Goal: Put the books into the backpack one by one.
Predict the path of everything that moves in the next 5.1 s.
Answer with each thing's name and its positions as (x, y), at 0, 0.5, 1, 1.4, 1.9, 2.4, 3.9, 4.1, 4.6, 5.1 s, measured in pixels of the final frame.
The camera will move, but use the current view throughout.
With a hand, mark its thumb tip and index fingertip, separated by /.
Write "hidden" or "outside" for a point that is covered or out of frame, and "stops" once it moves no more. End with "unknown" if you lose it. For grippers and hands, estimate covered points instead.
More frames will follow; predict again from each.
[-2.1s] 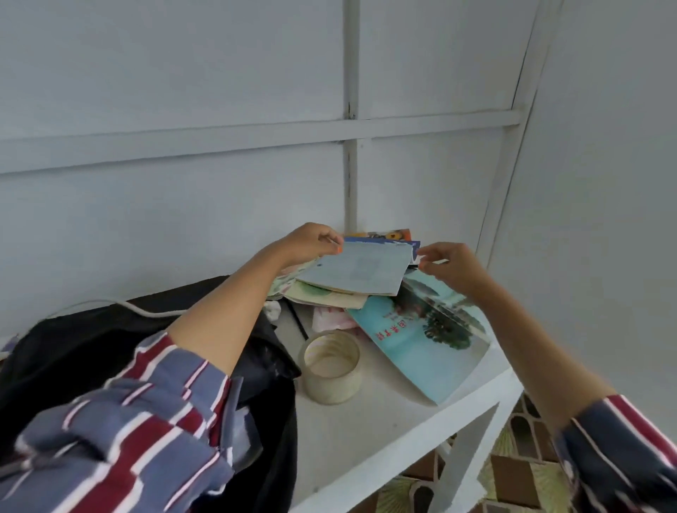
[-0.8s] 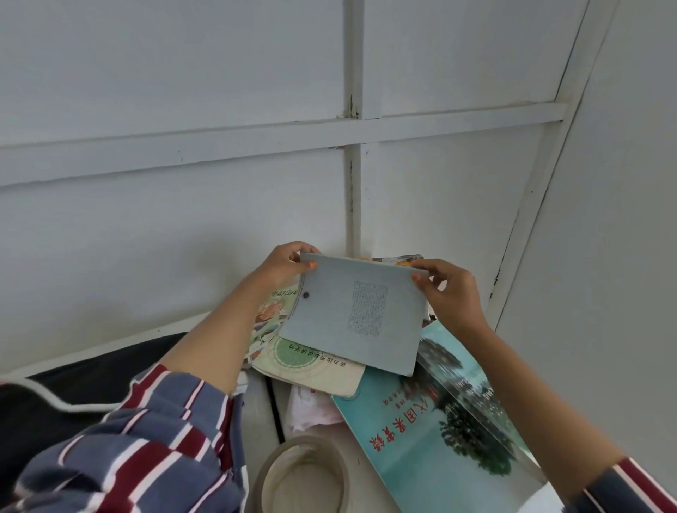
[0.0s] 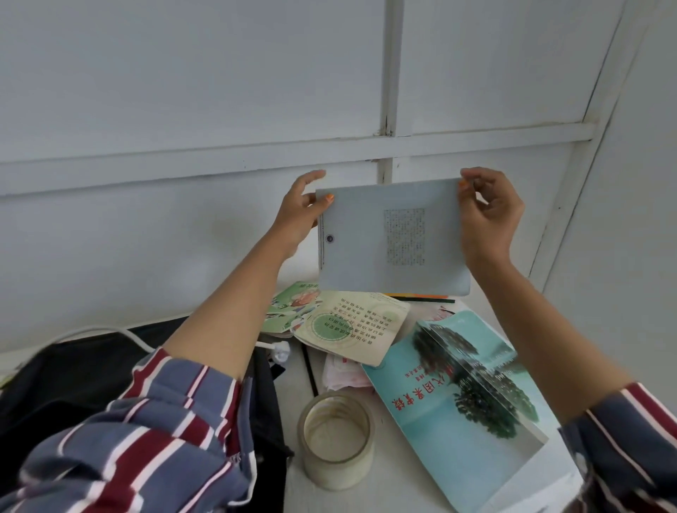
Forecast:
pale blue book: (394, 238) (386, 224) (328, 356) (266, 435) outside outside (152, 477) (155, 445) (159, 449) (155, 437)
black backpack: (127, 397) (127, 397) (127, 397) (127, 397) (182, 451) (195, 444) (201, 456) stops
left hand: (331, 198)/(328, 177) (324, 198)/(322, 155) (246, 341)/(253, 296) (66, 437)/(82, 397) outside outside/(70, 451) outside/(47, 435) outside/(45, 436) outside/(50, 432) outside/(52, 430)
right hand: (465, 181)/(464, 172) (473, 197)/(478, 186) (386, 344)/(377, 306) (336, 422)/(328, 352) outside/(247, 440) outside/(237, 505) outside (139, 502)/(133, 453) outside/(142, 478) (155, 484)/(150, 440)

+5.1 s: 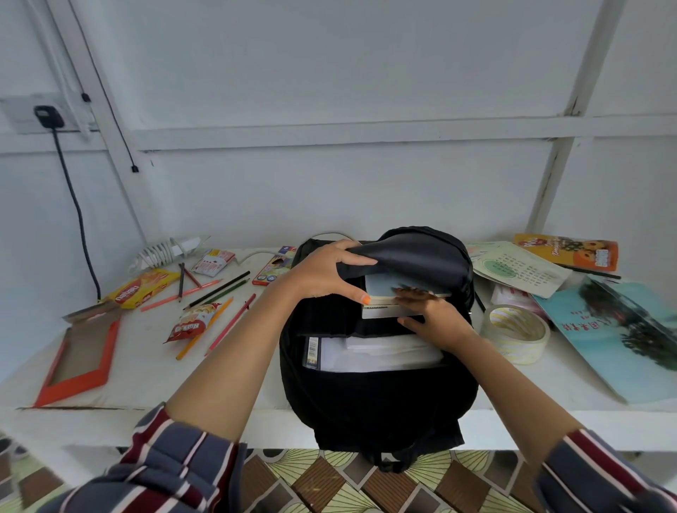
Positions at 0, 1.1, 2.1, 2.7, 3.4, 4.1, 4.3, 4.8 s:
teal book with tree cover: (622, 333) (622, 333) (617, 345) (652, 321) outside (570, 228) (514, 246) (447, 300)
left hand: (370, 295)/(377, 258) (522, 273)/(519, 276) (587, 284)/(601, 263) (624, 251)/(630, 227) (643, 216)/(641, 180) (537, 208)/(545, 174) (490, 225)/(503, 196) (370, 287)/(377, 277)
right hand: (397, 317)/(391, 295) (561, 356)/(550, 333) outside outside outside outside (591, 248)/(585, 217) (507, 308)/(505, 277)

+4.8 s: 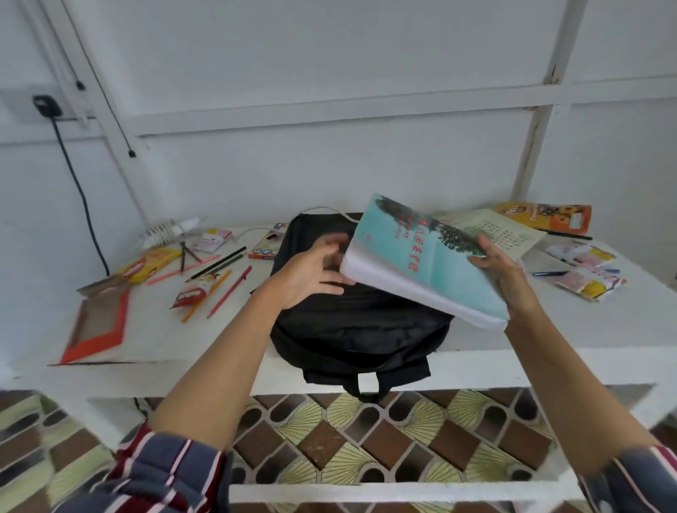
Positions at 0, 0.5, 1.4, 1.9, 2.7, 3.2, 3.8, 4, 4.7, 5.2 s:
teal book with tree cover: (423, 261) (423, 278) (449, 311) (419, 342) (397, 285) (388, 265) (373, 256) (372, 252) stops
black backpack: (358, 307) (356, 304) (360, 299) (360, 298) (364, 299) (368, 298) (371, 299) (371, 299) (372, 304) (373, 304)
left hand: (345, 246)/(353, 238) (339, 274)/(339, 261) (346, 284)/(364, 268) (338, 293)/(358, 288) (357, 251)/(357, 226) (352, 254)/(355, 221) (349, 255)/(354, 221) (347, 253)/(353, 220) stops
right hand: (467, 260)/(469, 234) (472, 271)/(471, 244) (481, 298)/(472, 271) (452, 320)/(441, 289) (442, 291)/(456, 271) (392, 267)/(422, 258) (389, 280)/(385, 268) (388, 271)/(387, 257) (382, 271)/(376, 253) (375, 282)/(372, 259)

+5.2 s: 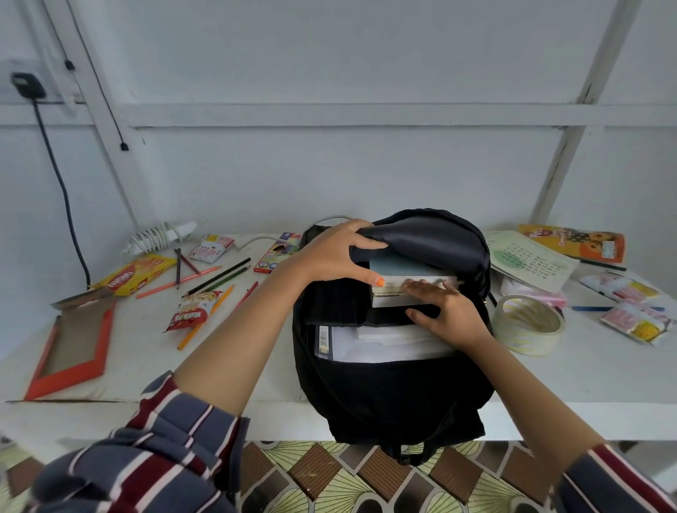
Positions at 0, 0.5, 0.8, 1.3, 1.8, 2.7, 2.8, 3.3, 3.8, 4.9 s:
cream and green book: (529, 260) (529, 260) (529, 260) (529, 260) (529, 260) (523, 262) (523, 260) (533, 247) (556, 216) (458, 311)
black backpack: (391, 330) (390, 334) (387, 331) (307, 320) stops
left hand: (383, 277)/(388, 241) (378, 296)/(389, 269) (410, 296)/(393, 293) (510, 213)/(483, 239) (516, 246)/(503, 236) (491, 260)/(485, 238) (492, 257)/(486, 233) (500, 234)/(500, 212) (519, 183)/(527, 159) (417, 259)/(435, 244)
right hand: (407, 312)/(403, 285) (417, 316)/(407, 292) (469, 344)/(458, 327) (563, 335)/(558, 319) (555, 245)/(547, 231) (519, 232)/(510, 218) (523, 229)/(517, 213) (551, 211)/(545, 195) (585, 177)/(588, 161) (514, 308)/(505, 281)

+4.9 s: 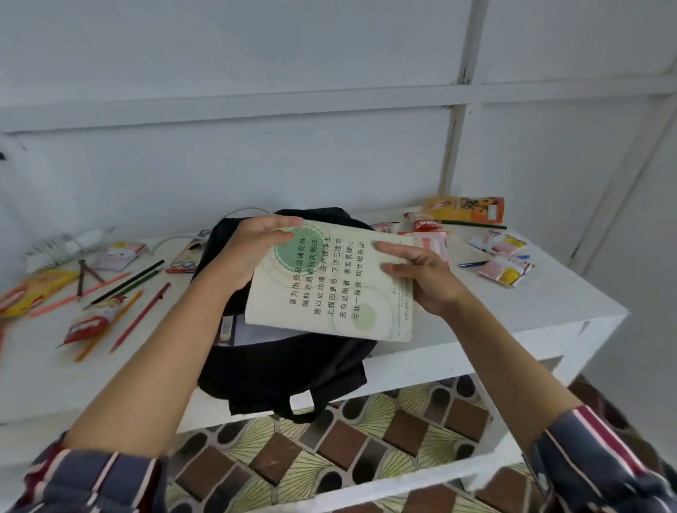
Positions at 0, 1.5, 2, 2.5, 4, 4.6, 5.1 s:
cream and green book: (332, 280) (332, 278) (320, 274) (304, 265) hidden hidden hidden
black backpack: (288, 323) (282, 311) (278, 312) (275, 312) (272, 311) (283, 309) (285, 311)
left hand: (294, 238)/(305, 222) (269, 243)/(290, 230) (268, 244)/(289, 233) (269, 248)/(289, 238) (320, 272)/(311, 275) (328, 270)/(357, 269) (310, 276)/(320, 273)
right hand: (382, 271)/(370, 248) (365, 287)/(374, 274) (337, 303)/(341, 274) (317, 279)/(317, 256) (393, 308)/(389, 288) (403, 303)/(410, 279) (407, 289)/(420, 271)

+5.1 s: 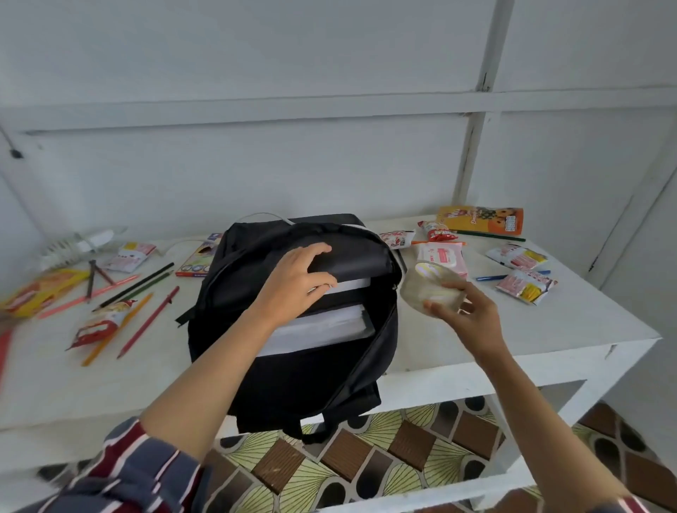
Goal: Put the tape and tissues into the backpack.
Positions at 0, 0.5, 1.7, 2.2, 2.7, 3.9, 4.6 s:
roll of clear tape: (433, 289) (283, 336) (238, 295) (236, 284) (241, 283) hidden hidden
pink tissue pack: (441, 257) (441, 257) (441, 257) (441, 257) (441, 257) (440, 259) (446, 242)
black backpack: (296, 323) (298, 323) (305, 322) (309, 322) (308, 323) (273, 299) (273, 299)
left hand: (323, 287)/(333, 285) (248, 293)/(274, 284) (238, 257)/(270, 250) (240, 256)/(269, 248) (245, 268)/(273, 260) (428, 262)/(427, 247) (439, 257)/(429, 233)
right hand: (423, 304)/(437, 286) (300, 365)/(295, 330) (240, 336)/(242, 309) (231, 326)/(235, 293) (238, 325)/(241, 296) (449, 255)/(453, 247) (458, 249)/(461, 234)

